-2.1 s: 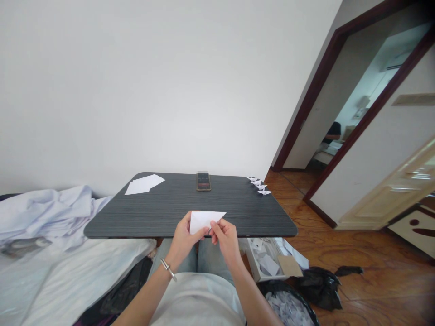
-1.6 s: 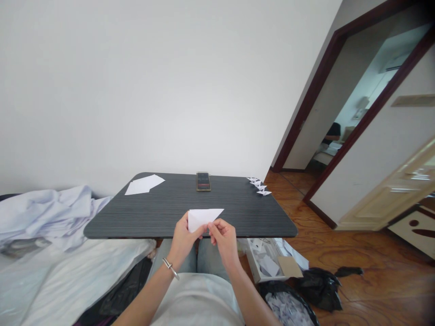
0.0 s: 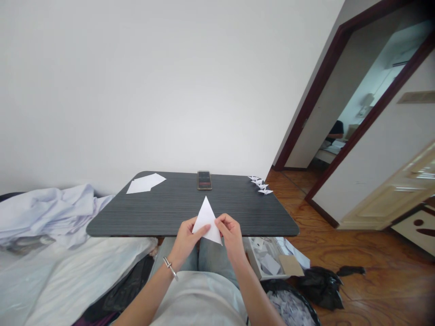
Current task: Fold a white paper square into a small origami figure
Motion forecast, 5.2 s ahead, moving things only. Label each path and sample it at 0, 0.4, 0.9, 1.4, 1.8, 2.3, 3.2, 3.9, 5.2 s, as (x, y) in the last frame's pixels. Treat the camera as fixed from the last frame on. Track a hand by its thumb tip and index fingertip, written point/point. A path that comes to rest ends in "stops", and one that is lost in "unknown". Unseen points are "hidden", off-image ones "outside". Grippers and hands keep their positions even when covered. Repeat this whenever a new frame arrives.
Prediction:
white origami paper: (207, 222) (202, 232) (194, 225) (189, 220) (198, 218) (208, 218) (205, 228) (210, 222) (210, 218)
left hand: (210, 226)/(210, 227) (205, 219)/(202, 226) (196, 212)/(195, 218) (188, 208)/(188, 211) (195, 212)/(187, 204) (203, 218)/(197, 224) (208, 220)/(198, 207) (217, 232)/(217, 238) (215, 229)/(215, 236)
right hand: (216, 220)/(217, 228) (208, 227)/(212, 234) (211, 229)/(214, 235) (218, 224)/(219, 230) (213, 223)/(213, 228) (218, 217)/(216, 224) (210, 224)/(209, 230) (218, 220)/(220, 237) (217, 219)/(219, 228)

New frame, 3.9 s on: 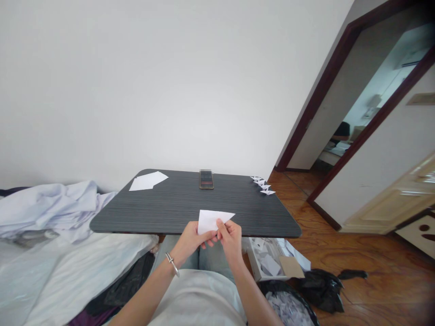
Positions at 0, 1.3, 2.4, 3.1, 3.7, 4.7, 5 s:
white origami paper: (211, 221) (210, 217) (212, 226) (214, 223) (224, 216) (223, 211) (223, 211)
right hand: (218, 219)/(220, 236) (217, 218)/(219, 227) (230, 215)/(230, 229) (231, 213)/(231, 229) (243, 211)/(241, 225) (226, 218)/(229, 226) (228, 218)/(228, 222)

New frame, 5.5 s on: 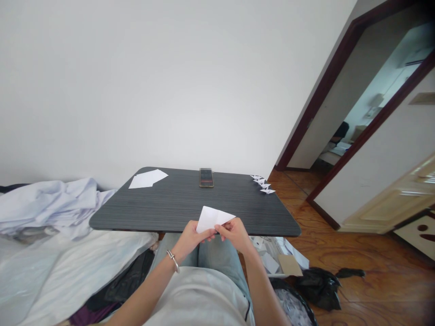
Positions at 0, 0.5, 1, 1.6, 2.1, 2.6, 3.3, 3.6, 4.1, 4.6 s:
white origami paper: (213, 218) (226, 212) (224, 211) (220, 212) (215, 215) (213, 226) (213, 228) (212, 228) (212, 227) (214, 222)
left hand: (216, 230)/(216, 234) (213, 227)/(211, 233) (212, 227)/(212, 233) (203, 214)/(212, 222) (205, 218)/(211, 225) (211, 227)/(212, 222) (208, 222)/(209, 232) (206, 220)/(210, 230) (211, 227)/(211, 223) (203, 221)/(202, 218)
right hand: (215, 227)/(216, 234) (229, 220)/(232, 227) (243, 213)/(244, 218) (244, 212)/(241, 219) (239, 213)/(235, 219) (235, 212)/(230, 214) (219, 220)/(218, 220) (219, 221)/(217, 222) (219, 219)/(215, 218) (227, 214)/(230, 224)

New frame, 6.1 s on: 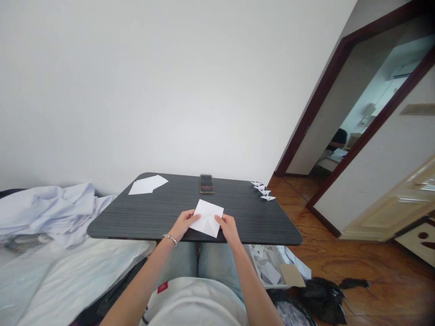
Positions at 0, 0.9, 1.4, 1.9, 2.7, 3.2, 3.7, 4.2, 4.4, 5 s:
white origami paper: (207, 218) (211, 213) (209, 219) (208, 221) (208, 215) (205, 216) (204, 217) (205, 222) (205, 223) (205, 229)
right hand: (216, 216)/(213, 220) (221, 214)/(218, 217) (222, 214)/(220, 221) (219, 220)/(221, 205) (219, 218)/(221, 211) (214, 224)/(214, 214) (213, 225)/(214, 215) (217, 219)/(216, 212) (215, 221)/(215, 209) (213, 224)/(212, 213)

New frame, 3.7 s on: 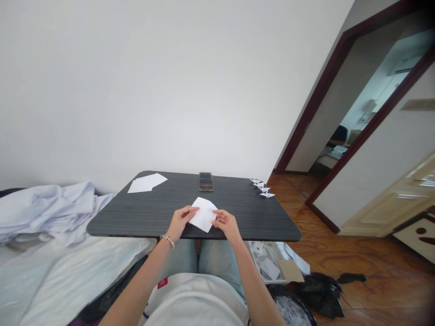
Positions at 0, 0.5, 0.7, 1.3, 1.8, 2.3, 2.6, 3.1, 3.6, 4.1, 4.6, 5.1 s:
white origami paper: (203, 215) (204, 220) (204, 220) (204, 226) (202, 229) (204, 225) (205, 221) (205, 218) (206, 225) (205, 225) (204, 223) (201, 224)
left hand: (196, 213)/(199, 210) (199, 216)/(200, 209) (199, 217)/(201, 207) (200, 219)/(202, 214) (201, 219)/(199, 221) (202, 219)/(204, 220) (201, 217)/(203, 220) (200, 215)/(202, 216) (202, 219)/(201, 220) (201, 216)/(202, 219) (203, 219)/(203, 221) (204, 218)/(204, 221)
right hand: (212, 222)/(213, 212) (216, 216)/(216, 209) (214, 219)/(214, 206) (212, 221)/(211, 210) (209, 223)/(208, 226) (210, 222)/(208, 229) (213, 223)/(206, 224) (214, 222)/(208, 217) (219, 218)/(209, 223) (210, 221)/(209, 224) (208, 222)/(209, 220) (205, 224)/(206, 226)

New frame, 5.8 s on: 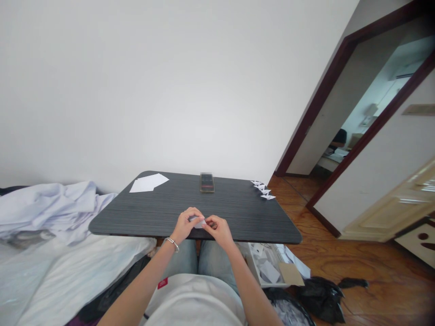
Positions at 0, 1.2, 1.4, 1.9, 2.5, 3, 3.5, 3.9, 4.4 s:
white origami paper: (200, 223) (206, 219) (206, 219) (206, 221) (205, 223) (206, 227) (206, 223) (207, 224) (208, 228)
left hand: (203, 218)/(203, 221) (205, 219)/(204, 224) (203, 215)/(204, 223) (206, 220)/(204, 225) (205, 221)/(201, 227) (206, 221)/(201, 230) (203, 217)/(202, 225) (206, 221)/(201, 227) (206, 222)/(203, 230)
right hand: (203, 226)/(203, 225) (209, 218)/(213, 225) (211, 217)/(212, 224) (211, 219)/(212, 223) (211, 219)/(211, 223) (210, 221)/(210, 224) (209, 221)/(211, 227) (209, 222)/(213, 227) (212, 219)/(213, 225)

